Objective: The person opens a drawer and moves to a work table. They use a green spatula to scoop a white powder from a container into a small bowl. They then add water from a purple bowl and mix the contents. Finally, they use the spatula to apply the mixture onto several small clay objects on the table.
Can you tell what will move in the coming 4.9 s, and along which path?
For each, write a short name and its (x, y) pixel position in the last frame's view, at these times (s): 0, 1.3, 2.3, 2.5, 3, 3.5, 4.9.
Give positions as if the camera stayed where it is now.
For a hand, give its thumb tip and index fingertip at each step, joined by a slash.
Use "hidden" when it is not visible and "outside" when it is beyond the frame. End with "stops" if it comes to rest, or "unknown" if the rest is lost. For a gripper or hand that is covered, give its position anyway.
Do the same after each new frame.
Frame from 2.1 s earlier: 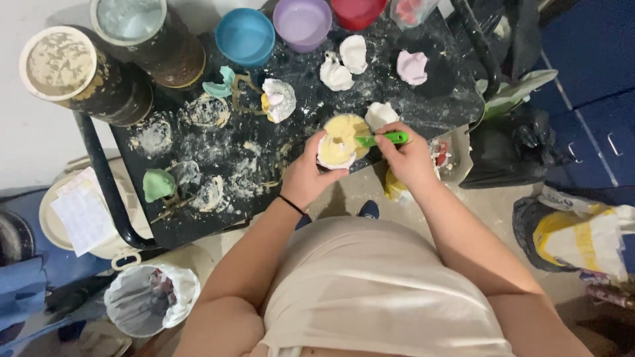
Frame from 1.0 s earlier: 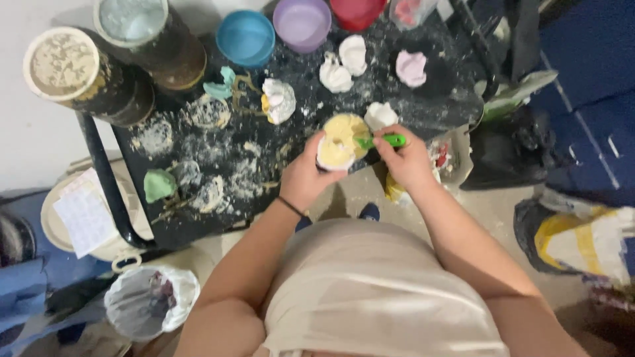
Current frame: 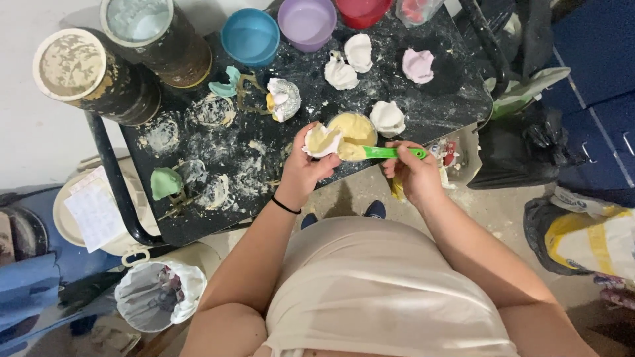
green-handled spatula: (382, 153) (384, 162) (408, 155) (410, 149) (405, 146) (395, 147) (386, 153)
whitish dental impression mold: (321, 141) (342, 145) (346, 139) (344, 140) (344, 140) (344, 143) (341, 134)
left hand: (339, 155)/(315, 125) (359, 170)/(334, 121) (356, 166)/(329, 120) (355, 165)/(329, 118) (356, 163)/(328, 117) (357, 167)/(330, 119) (357, 154)/(321, 111)
right hand: (399, 147)/(392, 144) (392, 172)/(390, 161) (418, 165)/(417, 154) (422, 162)/(424, 150) (417, 156)/(418, 145) (401, 155)/(402, 144) (388, 166)/(389, 153)

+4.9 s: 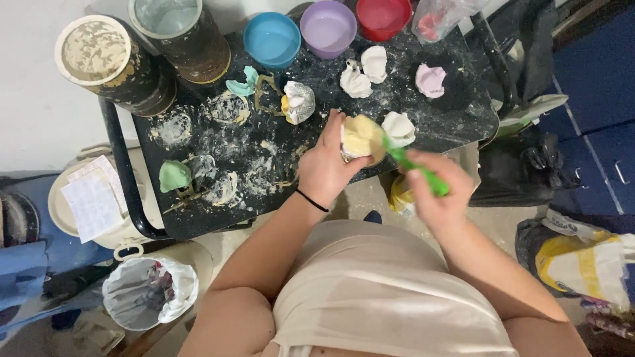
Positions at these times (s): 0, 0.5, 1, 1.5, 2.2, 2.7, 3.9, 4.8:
green-handled spatula: (402, 159) (393, 158) (399, 158) (419, 138) (402, 161) (418, 157) (426, 144) (393, 145)
whitish dental impression mold: (357, 138) (356, 138) (359, 141) (365, 142) (359, 141) (362, 142) (349, 138) (420, 37)
left hand: (371, 159)/(340, 113) (379, 158)/(342, 115) (380, 163)/(344, 113) (379, 165)/(348, 113) (375, 165)/(346, 116) (376, 165)/(346, 116) (362, 162)/(331, 113) (433, 51)/(404, 18)
right hand: (403, 172)/(405, 159) (397, 166)/(395, 159) (401, 160)/(402, 155) (428, 141)/(428, 137) (411, 167)/(408, 160) (427, 165)/(426, 159) (452, 144)/(437, 138) (411, 94)/(455, 53)

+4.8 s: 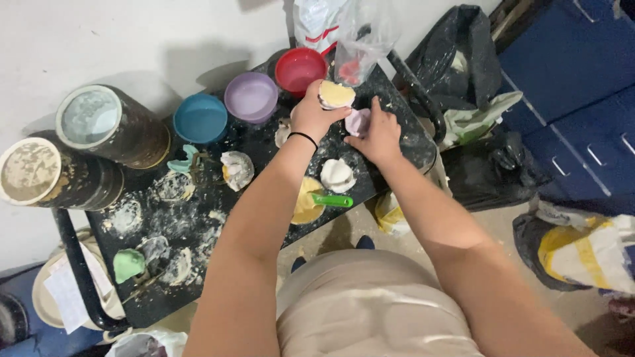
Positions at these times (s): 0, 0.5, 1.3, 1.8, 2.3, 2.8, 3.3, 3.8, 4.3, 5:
green-handled spatula: (325, 200) (325, 200) (325, 200) (325, 200) (325, 200) (325, 206) (327, 217) (341, 198) (314, 226) (322, 224)
pink dental impression mold: (358, 122) (395, 145) (355, 148) (279, 188) (270, 205) (259, 217) (267, 215) (260, 217) (279, 212) (276, 210)
left hand: (350, 107)/(320, 80) (358, 112)/(329, 86) (353, 188)/(333, 135) (295, 212)/(247, 155) (288, 232)/(249, 174) (281, 234)/(250, 200) (278, 226)/(266, 203) (282, 236)/(242, 198) (299, 234)/(262, 190) (295, 229)/(257, 188)
right hand: (346, 143)/(378, 98) (386, 167)/(411, 122) (345, 173)/(381, 116) (307, 197)/(308, 161) (309, 211)/(304, 171) (324, 210)/(324, 198) (334, 217)/(330, 210) (360, 197)/(351, 191) (323, 241)/(319, 230) (333, 232)/(327, 224)

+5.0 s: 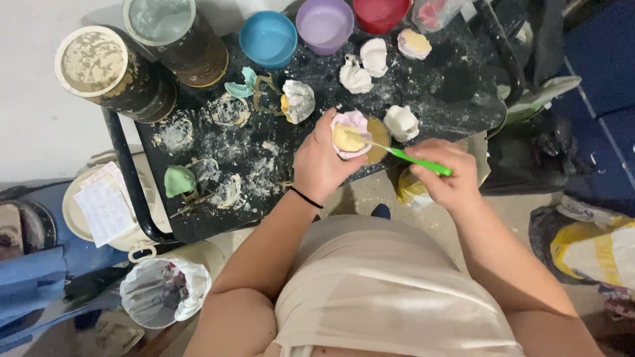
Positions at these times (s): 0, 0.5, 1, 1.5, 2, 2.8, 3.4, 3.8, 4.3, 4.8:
green-handled spatula: (400, 154) (382, 144) (386, 138) (384, 135) (386, 136) (390, 133) stops
pink dental impression mold: (350, 134) (305, 133) (342, 149) (352, 153) (349, 152) (353, 150) (349, 146) (346, 146) (347, 142) (350, 147)
left hand: (366, 157)/(331, 110) (327, 148)/(281, 111) (356, 170)/(324, 129) (366, 172)/(337, 132) (363, 170)/(332, 132) (366, 170)/(336, 128) (362, 166)/(334, 125) stops
right hand: (409, 163)/(406, 154) (380, 148)/(376, 143) (387, 138)/(388, 133) (387, 130)/(385, 129) (388, 133)/(387, 131) (390, 130)/(390, 128) (392, 127)/(391, 125) (392, 127)/(392, 125) (393, 124)/(393, 122) (392, 129)/(391, 126)

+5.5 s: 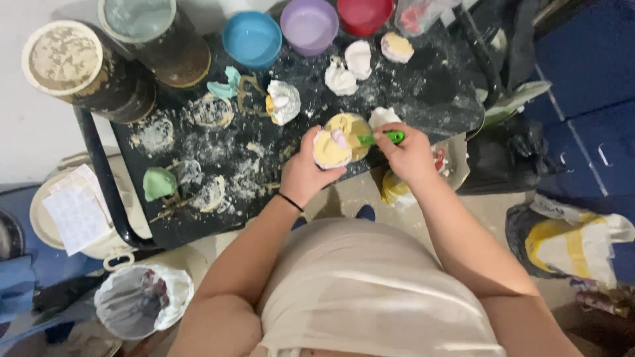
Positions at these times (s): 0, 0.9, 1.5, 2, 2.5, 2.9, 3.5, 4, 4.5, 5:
green-handled spatula: (374, 139) (372, 153) (379, 165) (375, 168) (370, 161) (372, 159) (408, 155) (379, 161) (370, 162) (372, 144)
pink dental impression mold: (331, 148) (309, 147) (335, 146) (337, 146) (339, 144) (338, 142) (332, 136) (336, 136) (333, 140) (318, 139)
left hand: (346, 170)/(317, 128) (328, 161)/(301, 131) (349, 170)/(318, 125) (351, 171)/(321, 124) (352, 169)/(324, 121) (352, 167)/(323, 119) (349, 160)/(315, 113) (353, 161)/(320, 111) (350, 165)/(318, 116) (338, 157)/(304, 122)
right hand: (376, 135)/(376, 132) (392, 150)/(383, 149) (385, 184)/(388, 172) (381, 181)/(380, 172) (380, 174)/(376, 163) (380, 171)/(376, 161) (422, 163)/(424, 158) (385, 174)/(387, 166) (381, 175)/(380, 169) (379, 150)/(378, 141)

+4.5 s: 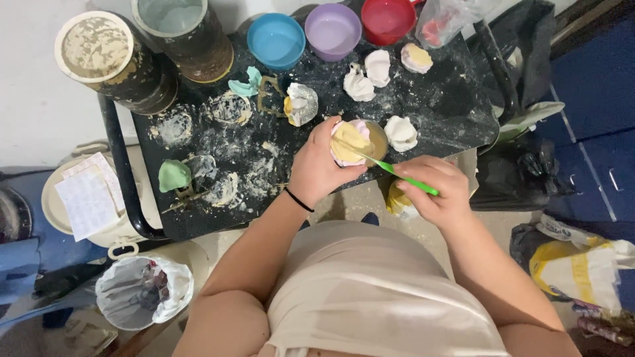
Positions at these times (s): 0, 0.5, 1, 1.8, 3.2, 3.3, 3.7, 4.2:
green-handled spatula: (387, 167) (388, 149) (394, 166) (393, 161) (411, 161) (420, 156) (423, 152) (399, 157)
pink dental impression mold: (350, 143) (335, 141) (339, 146) (351, 143) stops
left hand: (366, 168)/(337, 119) (354, 160)/(322, 124) (357, 163)/(329, 134) (365, 168)/(337, 119) (363, 161)/(331, 115) (360, 160)/(329, 114) (359, 159)/(327, 114) (359, 166)/(330, 117)
right hand: (397, 181)/(397, 174) (395, 156)/(394, 147) (413, 162)/(405, 158) (396, 172)/(399, 163) (421, 170)/(425, 162) (433, 168)/(439, 161) (436, 161)/(440, 156) (411, 168)/(414, 159)

